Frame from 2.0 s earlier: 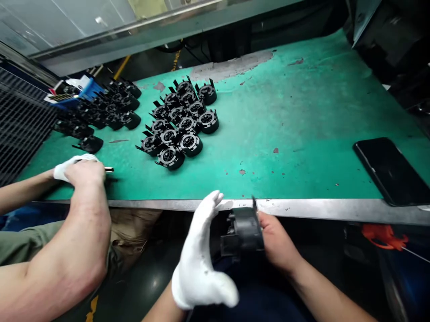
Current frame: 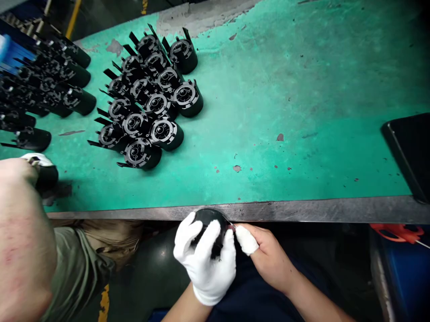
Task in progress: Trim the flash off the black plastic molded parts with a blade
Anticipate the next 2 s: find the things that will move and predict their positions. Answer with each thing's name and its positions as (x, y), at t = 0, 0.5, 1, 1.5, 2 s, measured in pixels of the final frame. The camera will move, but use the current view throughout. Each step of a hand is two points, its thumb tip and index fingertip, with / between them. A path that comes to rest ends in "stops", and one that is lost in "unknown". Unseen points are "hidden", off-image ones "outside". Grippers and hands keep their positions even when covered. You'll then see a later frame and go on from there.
left hand: (223, 228)/(219, 226) (222, 229)/(220, 227) (222, 224)/(221, 227) (225, 231)/(225, 234) (225, 231)/(224, 237)
right hand: (238, 232)/(224, 228) (239, 233)/(225, 231) (237, 232)/(224, 227) (238, 235)/(225, 231) (236, 228)/(226, 238)

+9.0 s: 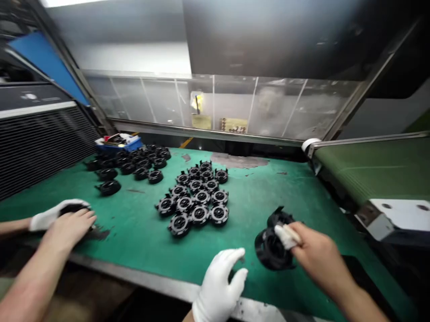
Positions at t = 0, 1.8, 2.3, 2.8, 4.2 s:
black plastic molded part: (275, 243) (261, 252) (267, 269) (269, 275) (248, 259)
metal trimming blade: hidden (316, 274) (298, 283) (293, 295) (298, 242)
left hand: (238, 270)/(243, 252) (169, 223)/(168, 213) (281, 286)/(271, 241) (285, 296)/(272, 249) (255, 277)/(249, 236)
right hand: (289, 233)/(284, 230) (300, 281)/(298, 266) (327, 312)/(304, 284) outside/(301, 291) (316, 260)/(301, 246)

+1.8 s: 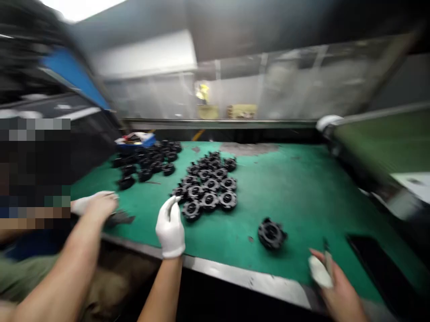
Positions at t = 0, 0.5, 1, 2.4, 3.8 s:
black plastic molded part: (271, 234) (277, 249) (278, 254) (257, 240) (253, 250)
metal trimming blade: (327, 255) (307, 262) (301, 272) (309, 226) (315, 226)
left hand: (183, 205)/(183, 198) (289, 264)/(279, 224) (292, 272)/(280, 231) (264, 254)/(258, 219) (258, 266)/(254, 224)
right hand: (310, 260)/(308, 248) (336, 289)/(313, 263) (334, 297)/(310, 269) (327, 242)/(313, 229) (331, 239)/(316, 228)

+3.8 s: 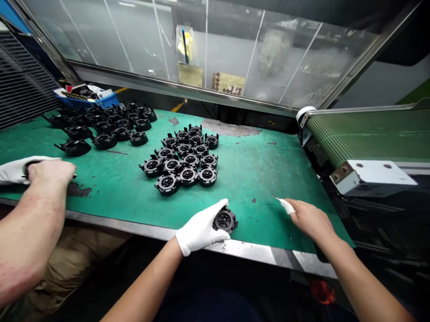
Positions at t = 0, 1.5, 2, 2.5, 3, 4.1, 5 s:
black plastic molded part: (224, 221) (213, 221) (219, 222) (223, 222) stops
metal trimming blade: (279, 199) (234, 226) (240, 228) (234, 225) (235, 225) (241, 223) (237, 225)
left hand: (228, 234)/(228, 198) (227, 229)/(212, 215) (233, 232)/(214, 201) (237, 236)/(221, 204) (239, 235)/(223, 204) stops
right hand: (289, 209)/(279, 201) (252, 253)/(238, 227) (258, 242)/(245, 228) (249, 230)/(239, 225) (251, 232)/(240, 224) (252, 233)/(244, 225) (256, 232)/(243, 225)

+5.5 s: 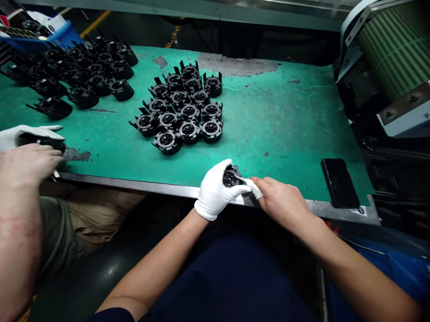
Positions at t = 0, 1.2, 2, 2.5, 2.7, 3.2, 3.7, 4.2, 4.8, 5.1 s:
metal trimming blade: (245, 181) (253, 178) (239, 181) (240, 178) (239, 179) (244, 180) (241, 187) (243, 180) (250, 171) (245, 175)
left hand: (249, 191)/(229, 162) (233, 192)/(229, 148) (246, 188)/(225, 160) (247, 190)/(225, 162) (247, 190)/(225, 162) (247, 190)/(224, 160) (247, 192)/(225, 161) (246, 192)/(225, 162) (246, 192)/(230, 166) (245, 191)/(223, 161)
right hand: (264, 193)/(252, 180) (268, 190)/(256, 181) (255, 185)/(244, 180) (252, 181)/(244, 178) (256, 182)/(246, 177) (259, 192)/(249, 186) (256, 198)/(246, 194) (263, 191)/(253, 188) (262, 181)/(253, 178) (258, 178)/(247, 175)

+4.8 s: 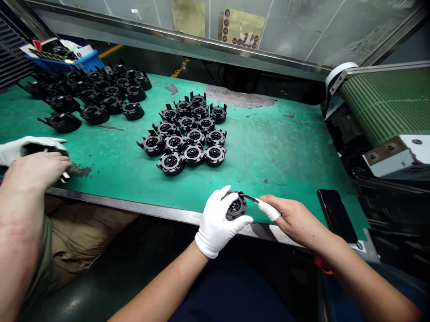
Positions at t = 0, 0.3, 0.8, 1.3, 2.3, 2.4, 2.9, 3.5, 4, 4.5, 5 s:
metal trimming blade: (253, 199) (248, 203) (249, 206) (248, 217) (249, 208) (250, 211) (246, 212) (246, 186) (251, 208) (251, 213) (247, 206)
left hand: (249, 222)/(234, 193) (248, 220)/(228, 187) (248, 220)/(228, 188) (247, 218)/(228, 189) (247, 222)/(233, 186) (248, 223)/(233, 187) (252, 220)/(233, 188) (238, 243)/(227, 211) (248, 222)/(235, 189) (251, 220)/(237, 190) (253, 218)/(239, 192)
right hand: (265, 210)/(256, 206) (261, 207)/(250, 202) (267, 215)/(253, 210) (265, 228)/(249, 216) (272, 227)/(253, 207) (273, 231)/(252, 209) (268, 234)/(250, 212) (260, 205)/(246, 191) (269, 220)/(254, 207) (265, 231)/(251, 216) (265, 217)/(253, 206)

